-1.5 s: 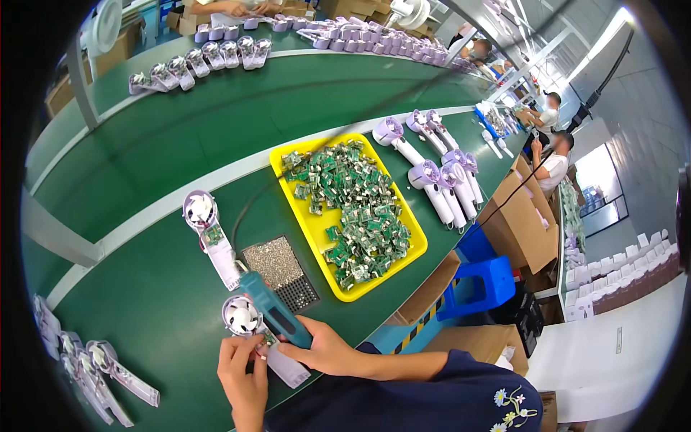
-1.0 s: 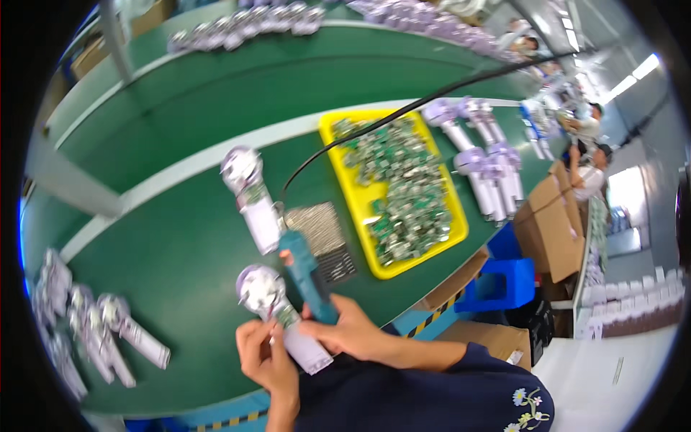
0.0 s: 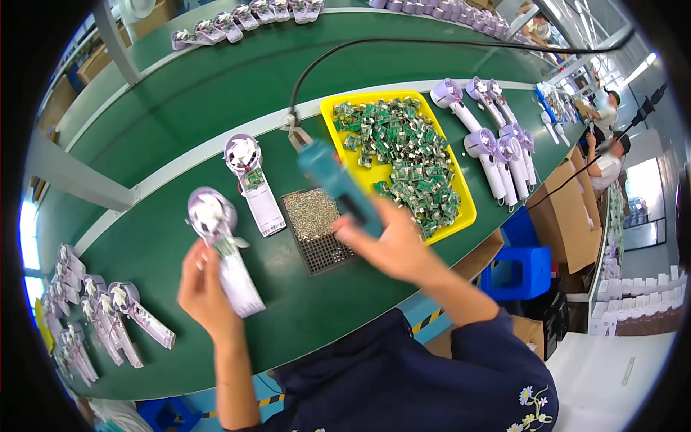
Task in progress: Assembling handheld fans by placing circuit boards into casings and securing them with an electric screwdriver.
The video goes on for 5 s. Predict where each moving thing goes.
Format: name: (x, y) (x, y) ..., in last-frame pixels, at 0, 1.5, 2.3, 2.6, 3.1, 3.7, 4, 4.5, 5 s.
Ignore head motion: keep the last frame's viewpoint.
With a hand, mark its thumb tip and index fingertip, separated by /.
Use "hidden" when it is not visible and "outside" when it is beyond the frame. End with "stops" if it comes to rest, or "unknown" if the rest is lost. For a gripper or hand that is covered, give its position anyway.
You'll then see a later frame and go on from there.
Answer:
teal electric screwdriver: (340, 189) (305, 251) (322, 237) (324, 241) (349, 225) (328, 250) (321, 232) (350, 249) (328, 244)
lilac handheld fan casing: (226, 251) (228, 207) stops
lilac handheld fan casing: (141, 314) (141, 314) (141, 314) (141, 314) (141, 314) (141, 314) (141, 314) (251, 305) (271, 301)
small green circuit board: hidden (301, 286) (307, 299) (308, 296) (305, 300) (303, 304) (301, 291) (329, 317) (314, 303)
left hand: (210, 253)/(207, 241) (303, 297)/(292, 270) (310, 313)/(305, 287) (312, 311)/(306, 285) (312, 311)/(298, 287) (307, 321)/(283, 293) (157, 318)/(124, 308) (283, 328)/(254, 305) (285, 325)/(274, 293)
right hand: (341, 232)/(350, 210) (312, 290)/(317, 265) (320, 303)/(326, 281) (320, 300)/(328, 283) (329, 290)/(333, 267) (314, 304)/(317, 288) (308, 291)/(305, 280) (329, 312)/(326, 302) (316, 299)/(315, 293)

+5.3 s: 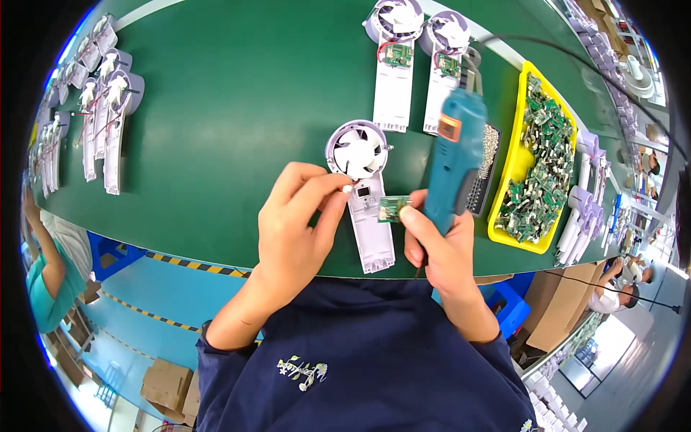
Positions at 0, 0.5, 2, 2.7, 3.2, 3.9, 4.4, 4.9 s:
teal electric screwdriver: (453, 162) (402, 153) (383, 145) (586, 254) (580, 249) (563, 302) (539, 281) (548, 268)
lilac handheld fan casing: (366, 195) (359, 196) (355, 196) (368, 197) (367, 195) (386, 199) stops
small green circuit board: (394, 208) (368, 199) (358, 201) (367, 200) (365, 199) (389, 203) (395, 203) (395, 202)
left hand: (343, 192)/(345, 182) (345, 191)/(343, 180) (336, 202)/(346, 184) (356, 212)/(362, 187) (354, 212)/(361, 187) (378, 213)/(386, 188) (384, 213)/(392, 188) (383, 218)/(391, 194)
right hand: (405, 211)/(405, 206) (375, 205)/(384, 196) (362, 200)/(375, 190) (575, 305)/(568, 220) (565, 297)/(545, 212) (553, 357)/(541, 275) (536, 341)/(495, 241) (554, 335)/(511, 235)

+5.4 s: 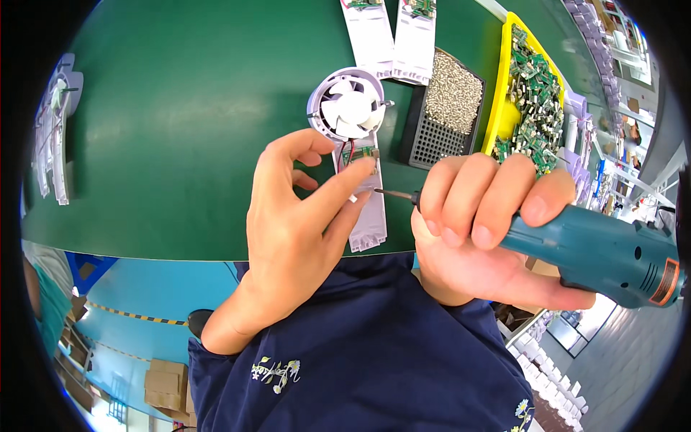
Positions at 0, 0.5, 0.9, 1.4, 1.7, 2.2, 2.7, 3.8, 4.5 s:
teal electric screwdriver: (578, 246) (572, 235) (566, 280) (540, 286) (526, 311) (437, 147) (424, 135) (552, 107) (481, 168)
lilac handheld fan casing: (357, 159) (358, 160) (358, 159) (354, 162) (356, 163) (348, 160) (340, 162) outside outside
small green circuit board: (360, 160) (361, 163) (362, 163) (358, 167) (361, 168) (352, 162) (342, 168) outside outside
left hand: (346, 194)/(363, 163) (358, 200)/(364, 184) (348, 186)/(355, 157) (345, 183)/(354, 161) (346, 182)/(355, 160) (332, 166)/(332, 143) (308, 172)/(309, 152) outside (403, 204)/(418, 184)
right hand: (589, 317)/(547, 216) (588, 300)/(541, 210) (560, 342)/(529, 233) (526, 348)/(493, 231) (497, 353)/(464, 239) (376, 192)/(384, 161) (352, 189)/(355, 163) (545, 132)/(560, 119) (425, 204)/(430, 163)

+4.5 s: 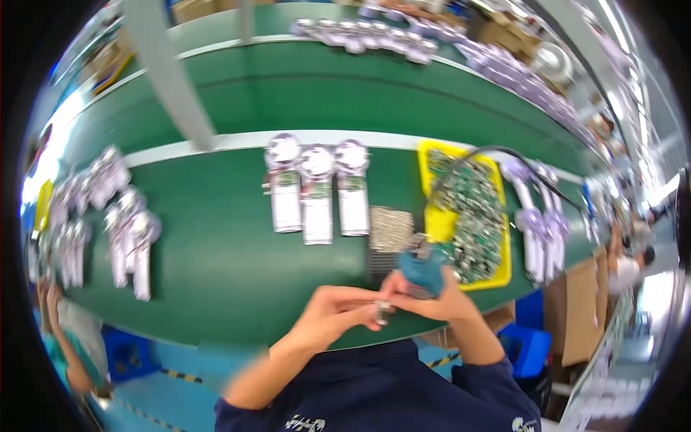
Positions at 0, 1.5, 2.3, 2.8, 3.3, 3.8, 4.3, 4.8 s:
teal electric screwdriver: (422, 270) (415, 274) (374, 275) (373, 272) (372, 270) (390, 275) (351, 299) (369, 277)
lilac handheld fan casing: (142, 254) (142, 254) (142, 254) (211, 276) (288, 309) (318, 308) (333, 312) (336, 309)
lilac handheld fan casing: (128, 229) (128, 229) (128, 229) (187, 245) (262, 272) (261, 278) stops
lilac handheld fan casing: (117, 246) (117, 246) (117, 246) (166, 266) (228, 293) stops
small green circuit board: (382, 311) (378, 318) (352, 315) (349, 313) (349, 312) (361, 310) (343, 318) (339, 311)
left hand: (375, 305)/(386, 293) (363, 332)/(360, 321) (152, 238)/(123, 214) (211, 272)/(187, 240) (283, 345)/(284, 309) (320, 313)/(321, 301) (318, 306)/(312, 299) (324, 309)/(314, 300)
right hand: (391, 303)/(389, 278) (380, 332)/(376, 306) (354, 327)/(348, 306) (351, 325)/(345, 305) (351, 324)/(345, 302) (363, 323)/(361, 299) (356, 330)/(356, 302) (349, 318)/(360, 299)

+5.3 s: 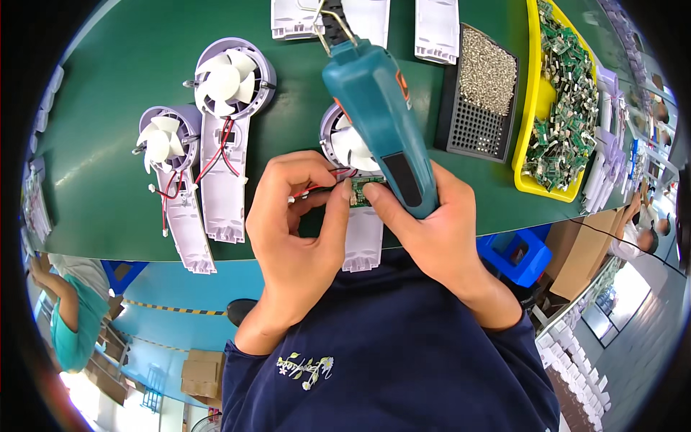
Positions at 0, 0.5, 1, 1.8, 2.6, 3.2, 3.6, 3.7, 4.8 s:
teal electric screwdriver: (382, 127) (376, 123) (371, 123) (627, 240) (625, 195) (623, 281) (599, 280) (598, 282) (506, 136)
lilac handheld fan casing: (361, 186) (360, 186) (359, 185) (379, 166) (402, 160) (414, 158) (417, 159) (417, 158) (433, 163)
small green circuit board: (365, 191) (363, 189) (362, 189) (380, 172) (400, 167) (417, 162) (423, 163) (423, 162) (436, 167)
left hand: (341, 186)/(328, 176) (342, 186)/(331, 181) (340, 189)/(335, 185) (373, 189)/(374, 160) (391, 181)/(393, 152) (408, 177)/(407, 150) (405, 178)/(410, 152) (405, 179)/(411, 152) (428, 188)/(434, 154)
right hand: (369, 191)/(386, 179) (370, 189)/(385, 180) (368, 193)/(382, 179) (624, 294)/(609, 204) (609, 254)/(592, 148) (609, 336)/(611, 234) (586, 340)/(562, 227) (585, 339)/(560, 224) (452, 189)/(446, 154)

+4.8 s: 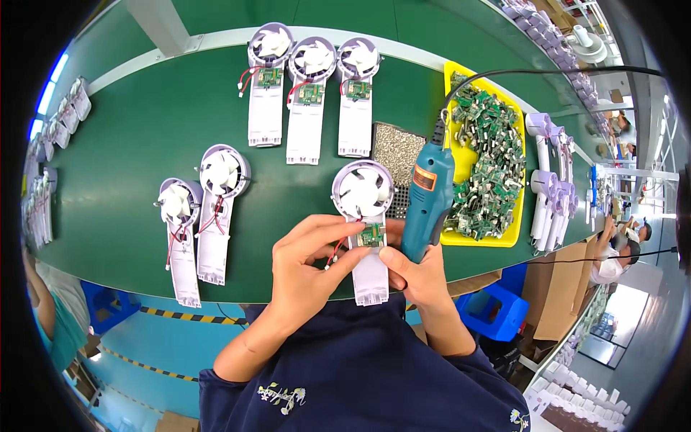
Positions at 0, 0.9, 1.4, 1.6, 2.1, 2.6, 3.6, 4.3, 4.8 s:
teal electric screwdriver: (426, 201) (511, 140) (467, 48) (460, 41) (496, 50) (506, 122) (408, 242) (390, 242) (393, 227)
lilac handheld fan casing: (308, 99) (308, 99) (308, 99) (308, 99) (335, 69) (352, 76) stops
lilac handheld fan casing: (356, 96) (356, 96) (356, 96) (356, 96) (377, 66) (392, 68) stops
lilac handheld fan casing: (267, 84) (267, 84) (267, 84) (267, 84) (258, 53) (285, 58) (311, 72) stops
lilac handheld fan casing: (367, 231) (435, 107) (429, 78) (438, 80) stops
small green circuit board: (269, 78) (269, 78) (269, 78) (269, 78) (268, 46) (281, 47) (313, 51) hidden hidden
small green circuit board: (370, 234) (436, 101) (430, 75) (439, 76) stops
small green circuit board: hidden hidden hidden hidden (465, 83) (452, 171) (359, 274) (348, 297) (349, 283)
left hand: (361, 250)/(361, 223) (425, 112)/(425, 90) (413, 75)/(418, 51) (374, 79)/(365, 30) (382, 58)/(370, 19) (331, 65)/(292, 23) (345, 292)/(343, 263) (336, 303)/(300, 276) (317, 290)/(287, 259)
right hand: (382, 249)/(380, 224) (490, 152)/(475, 143) (464, 81)/(475, 76) (460, 77)/(471, 71) (476, 83)/(481, 78) (467, 173)/(474, 146) (353, 295)/(355, 253) (351, 313)/(336, 282) (345, 300)/(336, 265)

